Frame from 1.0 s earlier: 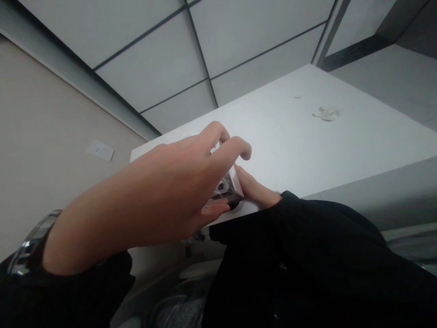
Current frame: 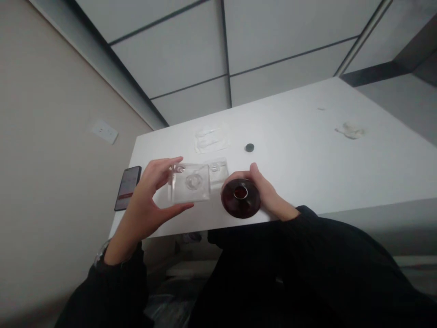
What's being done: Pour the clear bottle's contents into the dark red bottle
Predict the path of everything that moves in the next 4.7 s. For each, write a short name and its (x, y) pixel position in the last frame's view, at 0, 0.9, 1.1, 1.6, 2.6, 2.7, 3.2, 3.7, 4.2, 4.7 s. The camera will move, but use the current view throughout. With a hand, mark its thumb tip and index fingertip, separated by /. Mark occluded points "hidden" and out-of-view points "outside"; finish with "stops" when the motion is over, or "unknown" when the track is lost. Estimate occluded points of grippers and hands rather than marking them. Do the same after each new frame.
clear square glass bottle: (190, 182) (192, 179) (179, 172) hidden hidden hidden hidden hidden hidden hidden
clear square glass bottle: (218, 172) (218, 172) (218, 172) (204, 159) (196, 191) (199, 193) (202, 189) (199, 192) stops
left hand: (194, 199)/(184, 160) (205, 194)/(189, 153) (220, 191)/(215, 158) (210, 172)/(201, 142) (196, 210)/(188, 190) (198, 213)/(188, 187) (203, 212)/(188, 171) (208, 214)/(198, 170) (213, 213)/(217, 179) (221, 220)/(213, 178)

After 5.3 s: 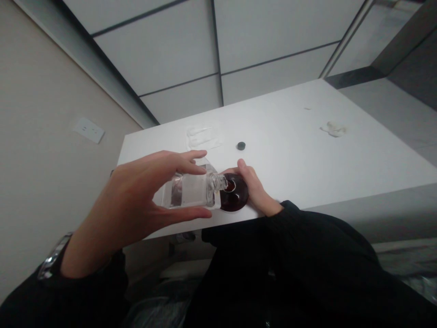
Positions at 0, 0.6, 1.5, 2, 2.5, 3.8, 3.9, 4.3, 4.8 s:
clear square glass bottle: (192, 190) (192, 191) (195, 191) (196, 190) (197, 189) (205, 188) (205, 187) (212, 188) (216, 188)
left hand: (214, 218)/(207, 176) (215, 217)/(205, 177) (216, 212)/(207, 176) (217, 210)/(211, 174) (218, 206)/(214, 170) (222, 195)/(207, 171) (225, 198)/(208, 172) (222, 195)/(207, 169) (223, 182)/(215, 169)

